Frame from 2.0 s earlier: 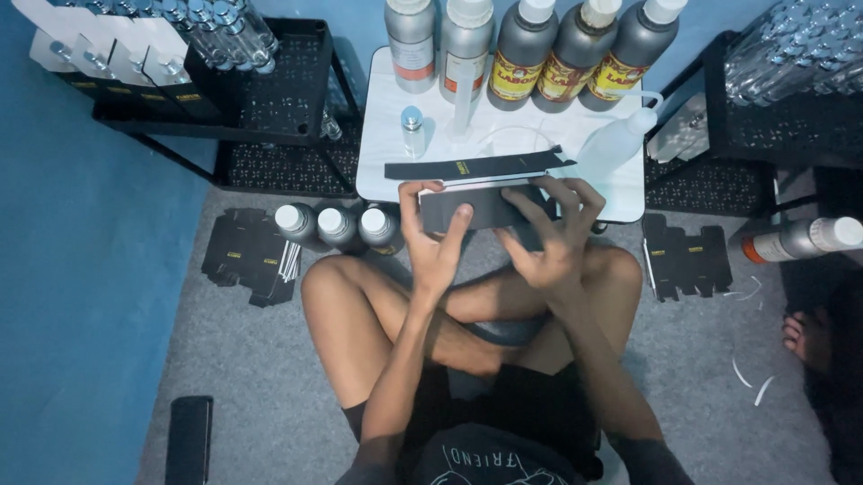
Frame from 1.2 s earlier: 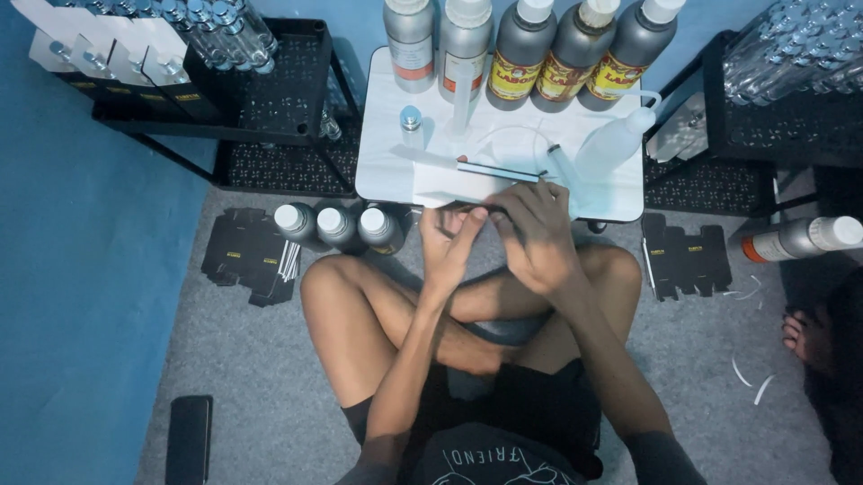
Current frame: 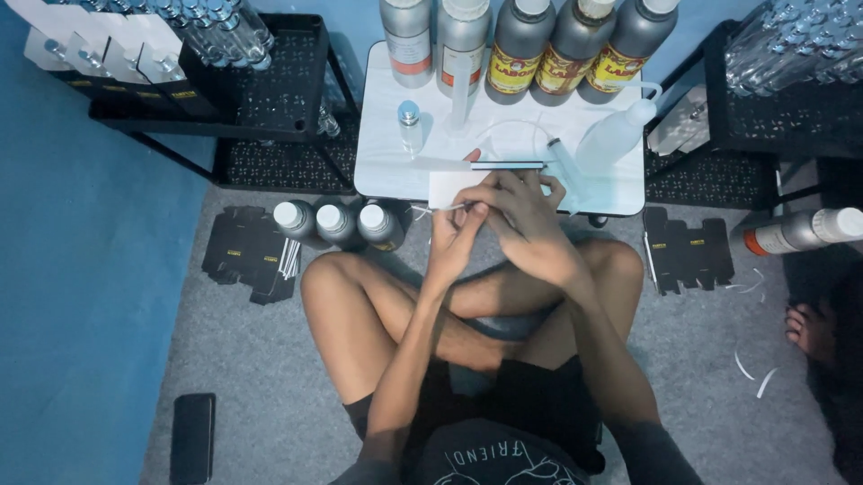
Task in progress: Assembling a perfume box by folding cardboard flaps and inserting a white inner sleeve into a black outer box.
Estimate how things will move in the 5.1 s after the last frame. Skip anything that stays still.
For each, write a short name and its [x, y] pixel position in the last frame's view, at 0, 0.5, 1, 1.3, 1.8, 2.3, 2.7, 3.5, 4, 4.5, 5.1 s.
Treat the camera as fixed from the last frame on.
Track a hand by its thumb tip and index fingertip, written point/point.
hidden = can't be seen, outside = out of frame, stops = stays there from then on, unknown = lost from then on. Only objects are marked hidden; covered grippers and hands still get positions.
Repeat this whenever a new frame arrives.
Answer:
black and white cardboard perfume box blank: [481, 185] [477, 184] [477, 184] [476, 182] [474, 181] [467, 174] [461, 196] [465, 225] [465, 226] [465, 224] [462, 217]
left hand: [490, 201]/[496, 192] [461, 184]/[454, 170] [452, 199]/[439, 180] [451, 197]/[438, 176] [448, 190]/[437, 168] [453, 191]/[418, 157] [457, 199]/[408, 163] [477, 233]/[433, 181] [479, 250]/[420, 172] [486, 239]/[440, 185] [492, 247]/[447, 200]
right hand: [489, 208]/[460, 199] [476, 199]/[497, 183] [500, 193]/[511, 186] [500, 190]/[508, 191] [509, 194]/[516, 192] [496, 191]/[503, 188] [512, 201]/[510, 186] [522, 220]/[529, 183] [484, 214]/[478, 193] [483, 220]/[472, 192] [473, 241]/[459, 201]

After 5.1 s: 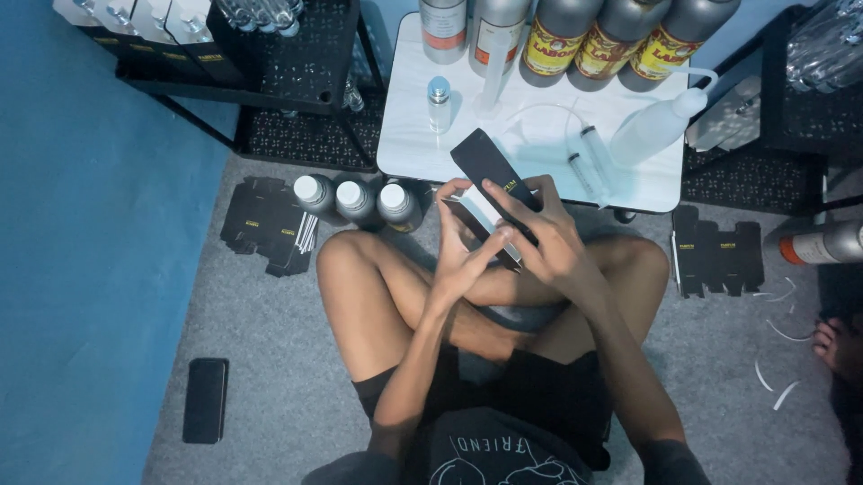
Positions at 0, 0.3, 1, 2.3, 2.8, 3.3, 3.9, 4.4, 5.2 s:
black and white cardboard perfume box blank: [489, 202] [491, 201] [498, 193] [509, 196] [511, 199] [512, 201] [517, 195] [532, 191] [543, 179]
left hand: [519, 236]/[475, 184] [514, 223]/[478, 176] [499, 208]/[479, 176] [509, 210]/[461, 161] [481, 201]/[475, 155] [491, 206]/[468, 153] [479, 202]/[466, 156] [512, 230]/[461, 168] [523, 253]/[487, 174]
right hand: [499, 228]/[487, 185] [484, 226]/[497, 165] [496, 210]/[504, 211] [542, 213]/[557, 175] [537, 221]/[542, 183] [545, 217]/[544, 186] [557, 209]/[548, 180] [573, 201]/[562, 172] [594, 185]/[575, 157]

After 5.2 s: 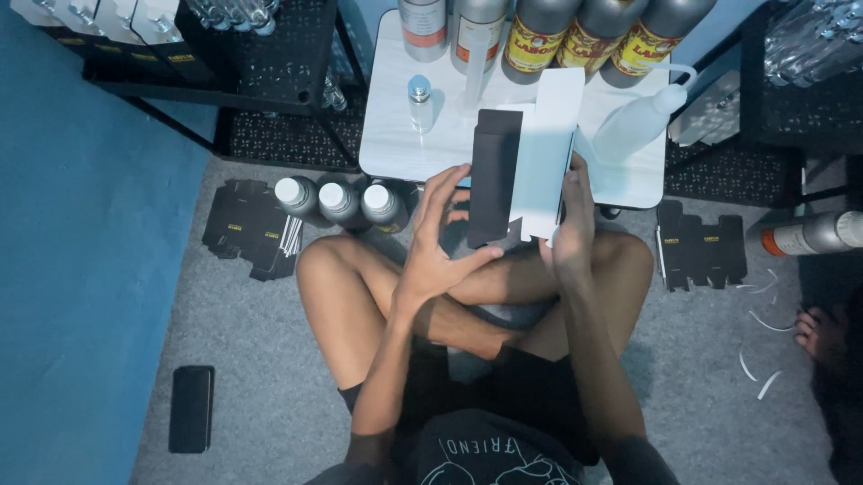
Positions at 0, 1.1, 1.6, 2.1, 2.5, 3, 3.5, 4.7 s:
black and white cardboard perfume box blank: [525, 172] [541, 168] [544, 170] [536, 180] [546, 181] [568, 160] [557, 162] [565, 152]
left hand: [506, 249]/[467, 168] [567, 352]/[573, 314] [452, 307]/[463, 281] [632, 404]/[647, 330] [644, 422]/[665, 337] [516, 236]/[531, 211] [490, 241]/[496, 199] [505, 220]/[498, 194]
right hand: [576, 177]/[557, 149] [593, 175]/[571, 149] [593, 179]/[571, 150] [586, 187]/[564, 161] [595, 193]/[574, 164] [620, 178]/[610, 145] [623, 184]/[617, 138] [660, 146]/[641, 118]

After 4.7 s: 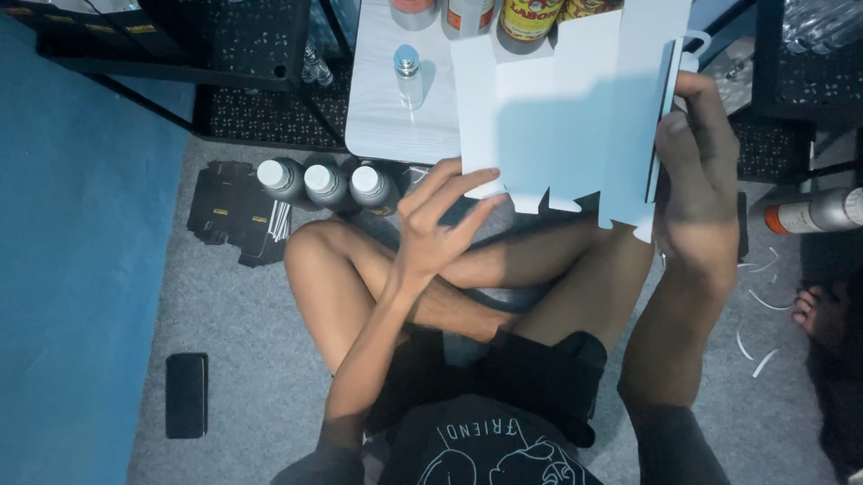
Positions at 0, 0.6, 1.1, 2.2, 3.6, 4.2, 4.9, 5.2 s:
black and white cardboard perfume box blank: [566, 128] [554, 125] [468, 149] [465, 204] [451, 238] [451, 232] [456, 231] [462, 238]
left hand: [501, 203]/[495, 175] [501, 215]/[492, 183] [525, 220]/[514, 196] [495, 182]/[508, 134] [477, 179]/[491, 168] [488, 186]/[498, 162] [494, 180]/[495, 176] [494, 176]/[495, 178]
right hand: [669, 119]/[649, 89] [771, 137]/[705, 63] [503, 201]/[550, 164] [531, 181]/[533, 152] [543, 189]/[541, 171] [532, 186]/[527, 172] [521, 173]/[514, 168] [533, 171]/[520, 169]

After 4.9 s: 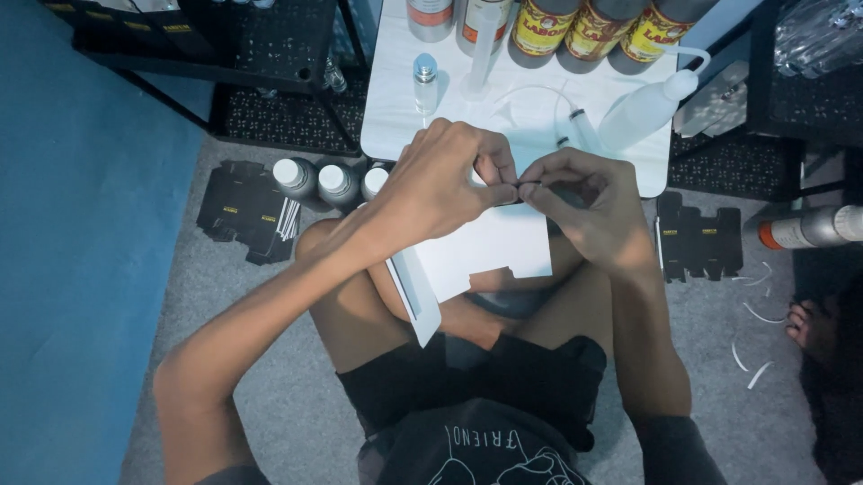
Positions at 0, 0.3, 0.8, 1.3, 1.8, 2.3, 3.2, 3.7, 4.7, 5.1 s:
black and white cardboard perfume box blank: [465, 240] [471, 247] [477, 256] [470, 259] [476, 268] [477, 283] [474, 287] [469, 293] [486, 291] [479, 283]
left hand: [505, 192]/[505, 187] [505, 188]/[506, 189] [504, 189]/[503, 190] [482, 213]/[495, 197] [480, 194]/[489, 202] [490, 209]/[482, 220] [491, 217]/[513, 185] [499, 216]/[503, 194] [486, 216]/[506, 192] [480, 212]/[501, 184]
right hand: [529, 186]/[523, 181] [541, 184]/[528, 182] [533, 193]/[522, 188] [533, 179]/[517, 193] [515, 214]/[514, 182] [528, 194]/[531, 216] [534, 197]/[546, 229] [528, 222]/[517, 205] [522, 202]/[541, 241] [505, 215]/[522, 234]

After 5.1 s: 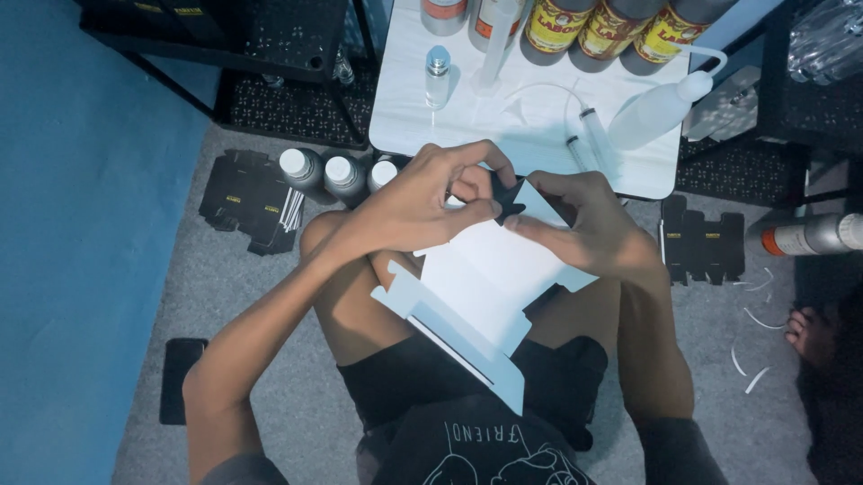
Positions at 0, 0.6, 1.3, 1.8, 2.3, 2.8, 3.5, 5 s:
black and white cardboard perfume box blank: [485, 280] [488, 283] [493, 290] [489, 291] [489, 287] [488, 288] [487, 288] [467, 242]
left hand: [489, 208]/[511, 181] [494, 194]/[507, 194] [495, 208]/[492, 209] [491, 196]/[490, 210] [494, 240]/[483, 223] [490, 236]/[480, 230] [492, 236]/[486, 228] [456, 211]/[467, 190]
right hand: [514, 212]/[529, 232] [499, 218]/[521, 236] [501, 212]/[536, 241] [498, 215]/[515, 242] [504, 218]/[497, 226] [494, 215]/[500, 229] [499, 199]/[507, 228] [506, 200]/[498, 211]

